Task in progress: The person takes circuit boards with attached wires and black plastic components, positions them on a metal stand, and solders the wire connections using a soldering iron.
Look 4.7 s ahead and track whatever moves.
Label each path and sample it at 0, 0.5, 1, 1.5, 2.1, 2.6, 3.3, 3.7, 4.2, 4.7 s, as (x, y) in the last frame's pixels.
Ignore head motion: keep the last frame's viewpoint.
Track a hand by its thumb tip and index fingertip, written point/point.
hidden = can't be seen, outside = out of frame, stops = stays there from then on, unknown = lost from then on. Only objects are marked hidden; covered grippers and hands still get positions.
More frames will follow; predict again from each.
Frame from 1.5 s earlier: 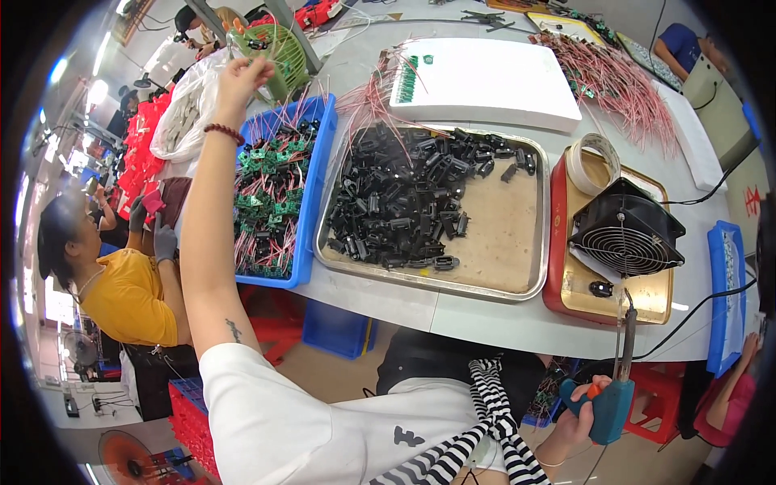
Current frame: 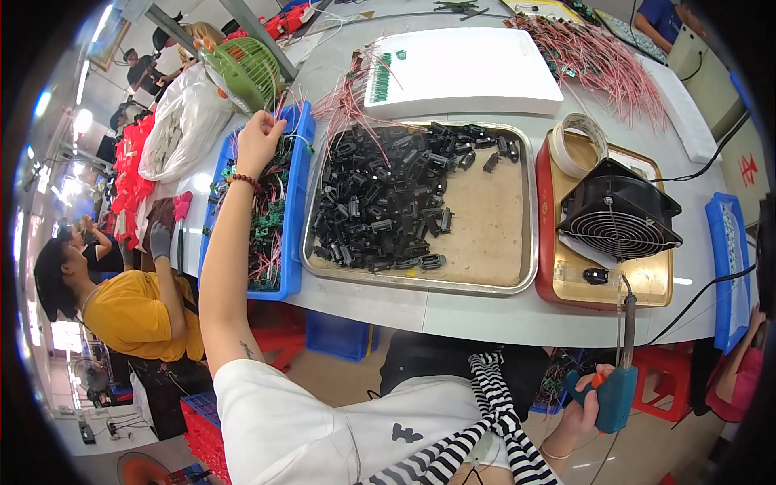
teal soldering gun: (620, 382) (618, 383) (618, 380) (617, 390) (621, 401) (613, 396) (618, 387) (619, 392) (620, 395) (623, 399)
wired circuit board with black component: (276, 127) (271, 99) (283, 136) (270, 130) hidden hidden hidden hidden hidden hidden
green circuit board with wires: hidden hidden hidden hidden hidden hidden outside (467, 269) (473, 275) (552, 266)
left hand: (283, 121)/(272, 128) (273, 76)/(268, 83) (289, 143)/(281, 134) (263, 115)/(258, 115) (385, 63)/(391, 59) (394, 55)/(394, 55) outside (472, 315)/(485, 309) (457, 278)/(466, 269) (561, 278)/(559, 272)
right hand: (590, 395)/(606, 365) (588, 397)/(604, 368) (587, 395)/(603, 365) (587, 404)/(603, 376) (590, 408)/(609, 383) (591, 401)/(601, 384) (588, 398)/(606, 371) (587, 403)/(606, 375) (588, 406)/(607, 379) (591, 408)/(612, 383)

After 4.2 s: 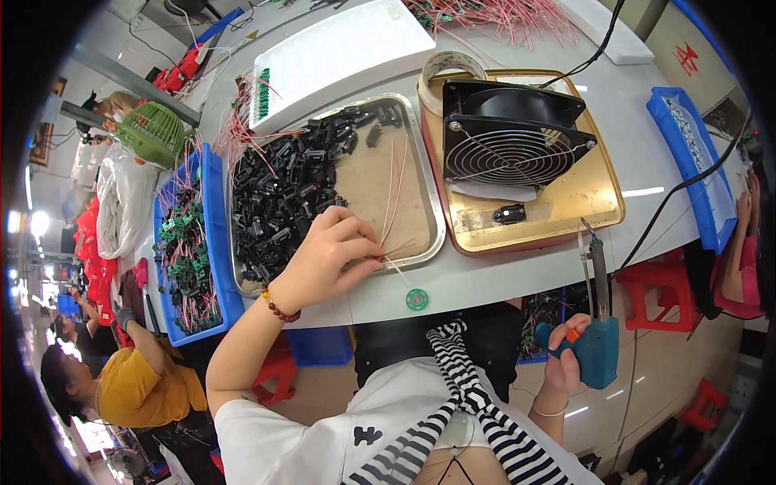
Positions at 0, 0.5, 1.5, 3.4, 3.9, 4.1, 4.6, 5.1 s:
teal soldering gun: (599, 333) (604, 337) (600, 331) (571, 338) (573, 334) (574, 332) (577, 334) (579, 336)
green circuit board with wires: (383, 255) (452, 220) (462, 219) (442, 183) stops
left hand: (369, 262)/(373, 252) (466, 230)/(466, 225) (471, 231)/(475, 225) (494, 211)/(494, 205) stops
right hand: (564, 354)/(579, 320) (568, 357)/(585, 323) (562, 350)/(579, 316) (539, 350)/(544, 339) (539, 350)/(544, 336) (540, 348)/(548, 327) (540, 352)/(554, 326) (540, 358)/(554, 326)

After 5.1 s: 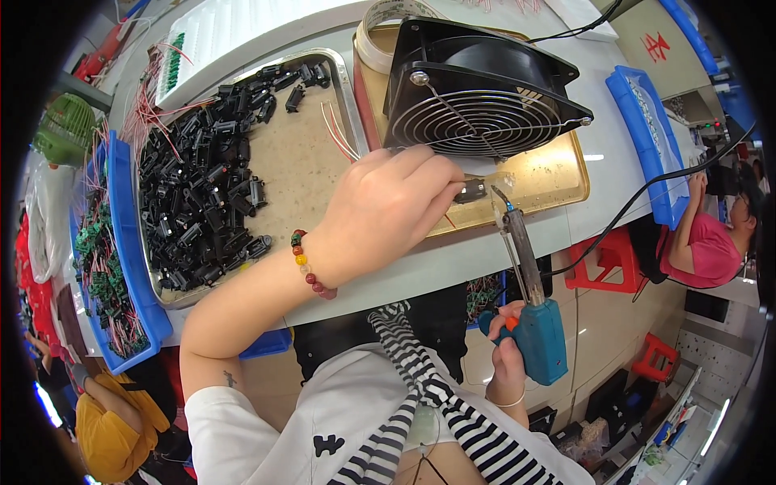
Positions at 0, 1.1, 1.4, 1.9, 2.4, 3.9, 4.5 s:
green circuit board with wires: (381, 153) (338, 128) (339, 131) (339, 134) stops
left hand: (450, 189)/(449, 184) (415, 197)/(427, 189) stops
right hand: (500, 343)/(511, 307) (500, 337)/(505, 316) (492, 331)/(498, 323) (491, 334)/(497, 322) (491, 318)/(498, 318) (506, 343)/(511, 308) (504, 342)/(512, 308)

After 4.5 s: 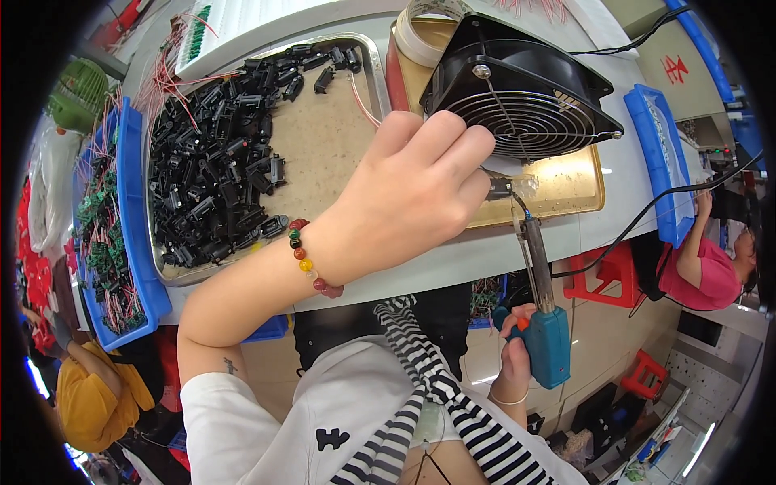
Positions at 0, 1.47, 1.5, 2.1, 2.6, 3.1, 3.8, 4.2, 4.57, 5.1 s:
teal soldering gun: (547, 326) (571, 312) (571, 312) (560, 308) (571, 338) (570, 332) (568, 330) (566, 328) (567, 323) (573, 325)
green circuit board with wires: (377, 122) (76, 88) (76, 87) (112, 156) hidden hidden hidden hidden hidden hidden
black plastic component: hidden hidden hidden hidden (286, 88) (319, 117) (383, 181) (455, 190) (459, 194) (449, 194)
right hand: (513, 342)/(522, 309) (536, 330)/(552, 298) (534, 330)/(550, 298) (527, 329)/(539, 296) (528, 353)/(553, 325) (542, 349)/(548, 319) (540, 346)/(546, 314) (539, 345)/(544, 317) (539, 339)/(544, 310) (539, 340)/(557, 313)

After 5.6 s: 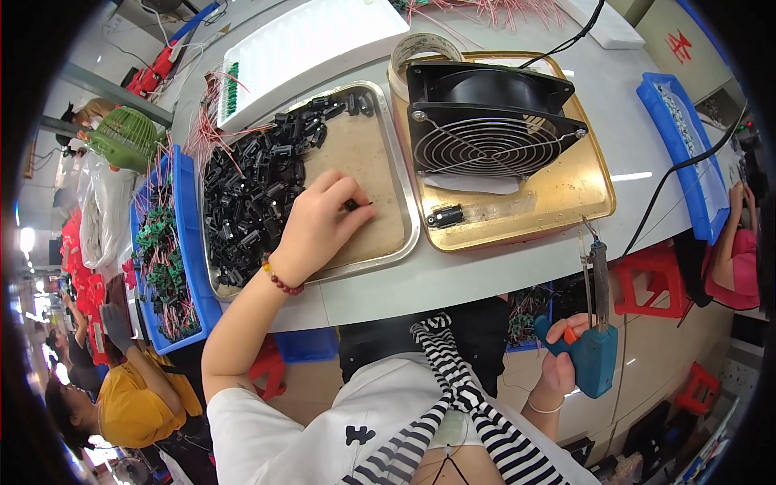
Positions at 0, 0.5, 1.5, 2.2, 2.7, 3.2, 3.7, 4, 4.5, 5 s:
black plastic component: (354, 205) (408, 205) (487, 208) stops
green circuit board with wires: hidden hidden hidden hidden hidden (216, 114) (183, 95) (172, 107) (176, 41) (245, 46)
green circuit board with wires: hidden hidden hidden hidden hidden hidden (199, 106) (192, 119) (184, 55) (236, 55)
left hand: (369, 210)/(359, 204) (394, 217)/(392, 202) (466, 219)/(472, 206) (229, 110)/(226, 107) (227, 114)/(227, 114) (219, 111)/(218, 110) (161, 92)/(166, 91) (154, 99)/(161, 96) (157, 23)/(163, 20) (253, 19)/(255, 21)
right hand: (559, 356)/(579, 328) (565, 354)/(583, 324) (563, 358)/(572, 327) (559, 353)/(576, 323) (551, 349)/(569, 315) (554, 349)/(568, 315) (553, 350)/(568, 315) (552, 351)/(567, 315) (554, 352)/(568, 316) (555, 356)/(572, 320)

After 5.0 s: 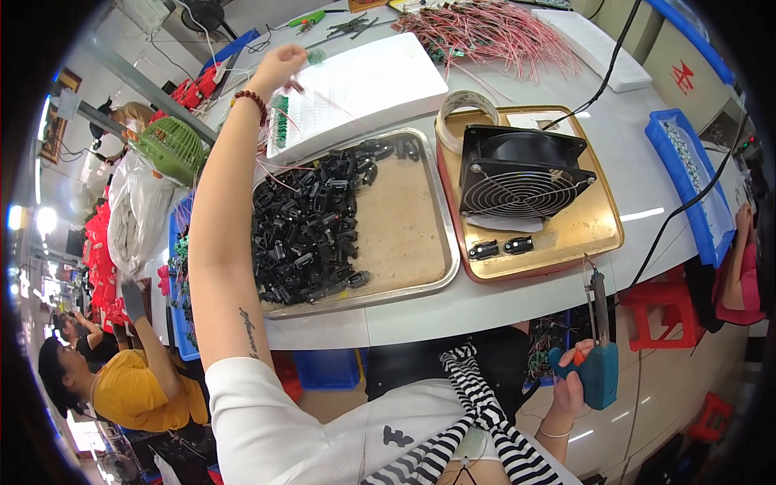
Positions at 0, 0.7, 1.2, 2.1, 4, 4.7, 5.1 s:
green circuit board with wires: (297, 82) (339, 101) (328, 89) (343, 80) (389, 234) (379, 257) (382, 248)
green circuit board with wires: (289, 90) (332, 106) (324, 94) (328, 103) stops
left hand: (306, 58)/(307, 60) (331, 94)/(325, 102) (320, 94)/(315, 96) (314, 60)/(339, 71) (381, 256)/(377, 252) (364, 269)/(369, 258) (373, 246)/(373, 239)

